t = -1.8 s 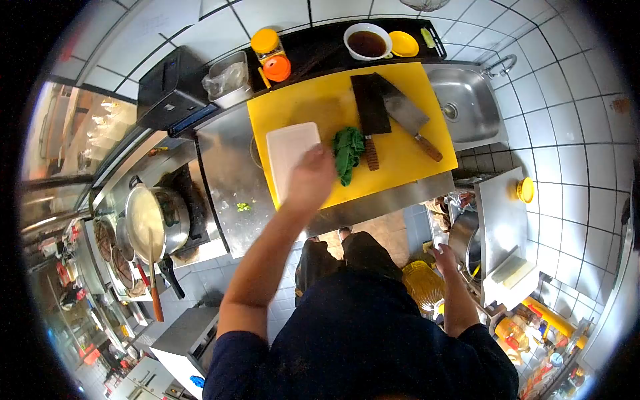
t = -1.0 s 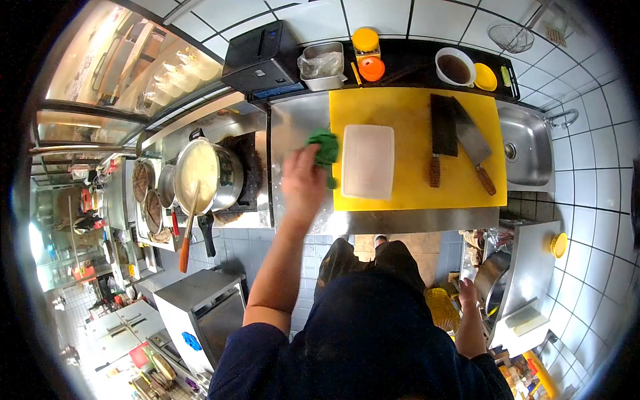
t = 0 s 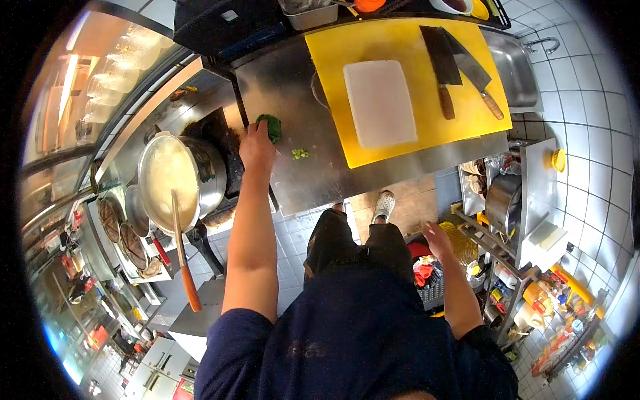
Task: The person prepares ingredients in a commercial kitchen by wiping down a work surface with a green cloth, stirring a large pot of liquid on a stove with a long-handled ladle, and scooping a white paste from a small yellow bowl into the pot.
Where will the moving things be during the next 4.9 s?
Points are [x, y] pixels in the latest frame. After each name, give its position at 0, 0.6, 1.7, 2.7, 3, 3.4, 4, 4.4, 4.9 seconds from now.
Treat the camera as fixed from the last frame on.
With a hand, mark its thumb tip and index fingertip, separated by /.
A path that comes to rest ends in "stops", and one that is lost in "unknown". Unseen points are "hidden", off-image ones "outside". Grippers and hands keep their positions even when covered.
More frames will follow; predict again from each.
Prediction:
green cloth: [270, 127] [302, 162] [327, 167] [335, 170] [347, 191] [353, 203] [324, 189] [372, 227] [452, 308]
left hand: [263, 138]/[263, 121] [287, 170]/[286, 148] [311, 172]/[320, 158] [317, 170]/[329, 158] [331, 197]/[341, 185] [340, 210]/[350, 198] [307, 191]/[317, 174] [354, 226]/[365, 214] [440, 296]/[454, 293]
right hand: [424, 229]/[427, 222] [382, 218]/[381, 212] [334, 195]/[315, 202] [337, 189]/[320, 200] [340, 190]/[327, 197] [344, 190]/[335, 193] [341, 194]/[330, 200] [345, 196]/[338, 196] [449, 291]/[442, 287]

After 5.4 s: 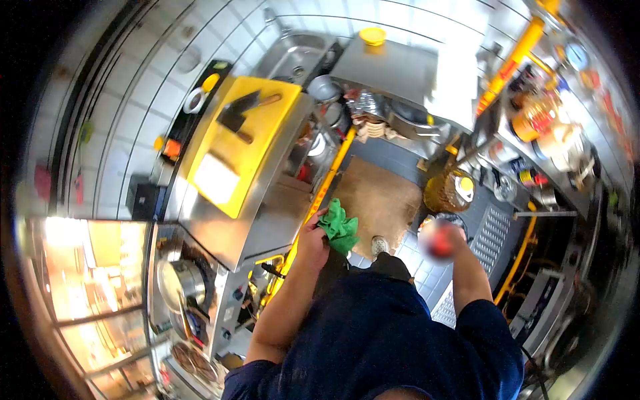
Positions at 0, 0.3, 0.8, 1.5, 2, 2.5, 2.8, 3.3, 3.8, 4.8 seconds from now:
green cloth: [338, 227] [266, 233] [229, 246] [273, 176] [311, 75] [263, 50] [326, 45] [378, 71] [321, 39] [361, 57]
left hand: [332, 227]/[332, 208] [255, 235]/[256, 223] [224, 250]/[223, 247] [269, 180]/[267, 178] [307, 78]/[307, 78] [266, 50]/[262, 47] [329, 56]/[329, 45] [300, 100]/[300, 95] [274, 139]/[272, 135] [286, 144]/[284, 140]
right hand: [429, 235]/[438, 227] [423, 221]/[431, 211] [395, 174]/[397, 163] [336, 133]/[336, 125] [341, 79]/[345, 82] [341, 59]/[342, 63] [348, 45]/[343, 54] [375, 82]/[377, 67] [322, 50]/[321, 38] [360, 67]/[359, 54]

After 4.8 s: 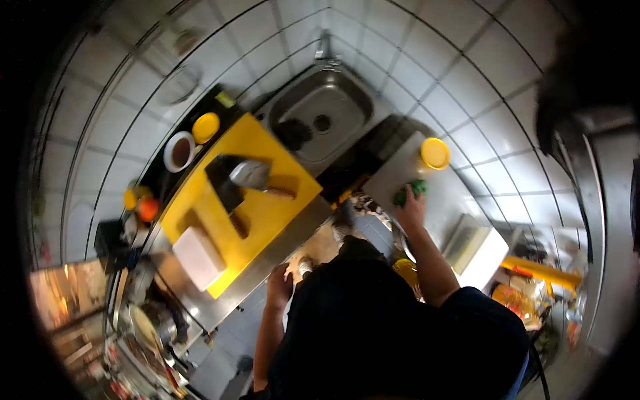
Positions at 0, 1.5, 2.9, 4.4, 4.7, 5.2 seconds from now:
green cloth: [409, 192] [212, 280] [263, 201] [306, 163] [291, 152] [203, 237]
white plastic container of minced meat: [200, 258] [187, 287] [182, 297] stops
translucent plastic lid: [198, 258] [188, 284] [172, 275] [171, 278] [172, 251] [172, 241]
left hand: [289, 274]/[287, 265] [200, 298]/[178, 294] [181, 297]/[159, 288] [179, 291]/[159, 286] [179, 269]/[159, 260] [214, 304]/[196, 299]
right hand: [402, 205]/[409, 185] [196, 294]/[192, 283] [246, 218]/[241, 201] [287, 168]/[288, 155] [273, 168]/[269, 148] [192, 258]/[177, 242]

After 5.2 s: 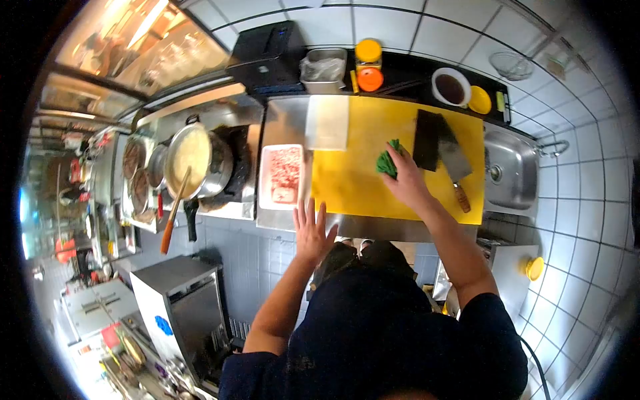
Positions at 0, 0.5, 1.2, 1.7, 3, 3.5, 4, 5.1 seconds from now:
green cloth: [388, 160] [368, 162] stops
long metal ladle with wooden handle: [176, 205] [176, 205] [169, 193] [150, 208] [165, 223] [166, 211] [170, 198] [165, 216]
left hand: [335, 224]/[322, 203] [265, 296]/[242, 287] [153, 230]/[152, 215] [133, 237]/[135, 232] [157, 274]/[156, 257] [162, 265]/[156, 250] [155, 243]/[155, 225] [146, 256]/[152, 246]
right hand: [384, 173]/[387, 144] [310, 217]/[296, 195] [313, 272]/[304, 261] [338, 276]/[339, 264] [348, 265]/[350, 255] [350, 270]/[354, 262] [353, 286]/[359, 281] [431, 213]/[437, 210]

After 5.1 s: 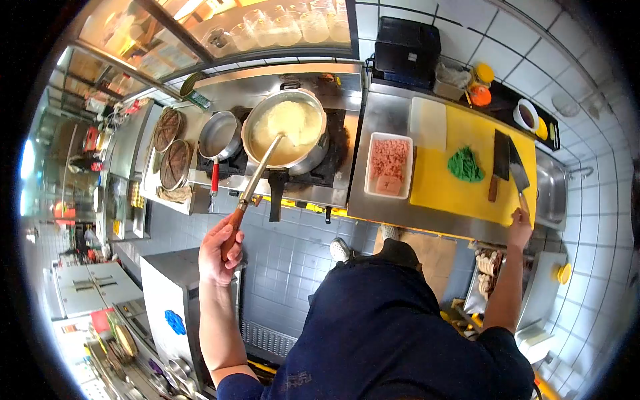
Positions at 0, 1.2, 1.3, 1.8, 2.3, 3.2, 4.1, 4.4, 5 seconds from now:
long metal ladle with wooden handle: [255, 180] [292, 160] [282, 167] [285, 168] [287, 171] [262, 163] [268, 174] [266, 181] [253, 191]
small yellow bowl: [541, 128] [541, 128] [541, 128] [562, 133] [509, 168] [466, 190] [468, 191] [455, 171] [446, 186]
left hand: [227, 226]/[236, 214] [306, 237]/[282, 220] [302, 244]/[279, 225] [314, 236]/[291, 216] [317, 236]/[305, 227] [250, 219]/[248, 192] [250, 202]/[252, 192] [248, 224]/[253, 210] [251, 246]/[247, 223]
right hand: [517, 211]/[518, 210] [546, 133]/[547, 136] [544, 137]/[546, 139] [566, 140]/[564, 145] [516, 172]/[516, 165] [473, 197]/[473, 180] [475, 196]/[477, 182] [464, 175]/[464, 165] [456, 193]/[450, 178]

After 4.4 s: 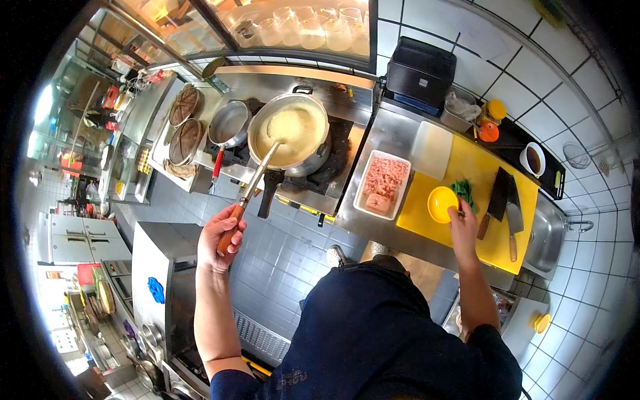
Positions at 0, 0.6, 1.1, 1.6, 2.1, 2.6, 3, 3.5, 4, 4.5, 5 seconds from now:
long metal ladle with wooden handle: [255, 182] [224, 193] [224, 191] [211, 206] [211, 205] [205, 218] [213, 225] [219, 207] [259, 178] [233, 200] [233, 200]
small yellow bowl: [443, 204] [433, 216] [391, 159] [337, 149] [327, 145] [303, 138] [302, 132] [315, 141] [336, 186] [329, 329] [269, 362]
left hand: [232, 218]/[240, 205] [230, 238]/[232, 216] [229, 238]/[232, 216] [226, 245]/[230, 223] [223, 245]/[228, 224] [218, 269]/[223, 239] [232, 281]/[231, 247] [224, 257]/[229, 232] [250, 219]/[254, 194] [254, 204]/[244, 178] [297, 283]/[293, 270]
right hand: [451, 209]/[454, 200] [443, 224]/[440, 208] [404, 162]/[403, 150] [349, 150]/[349, 141] [337, 145]/[337, 139] [313, 140]/[312, 135] [310, 137]/[311, 130] [327, 144]/[324, 137] [364, 156]/[346, 169] [359, 317]/[308, 262] [291, 350]/[254, 295]

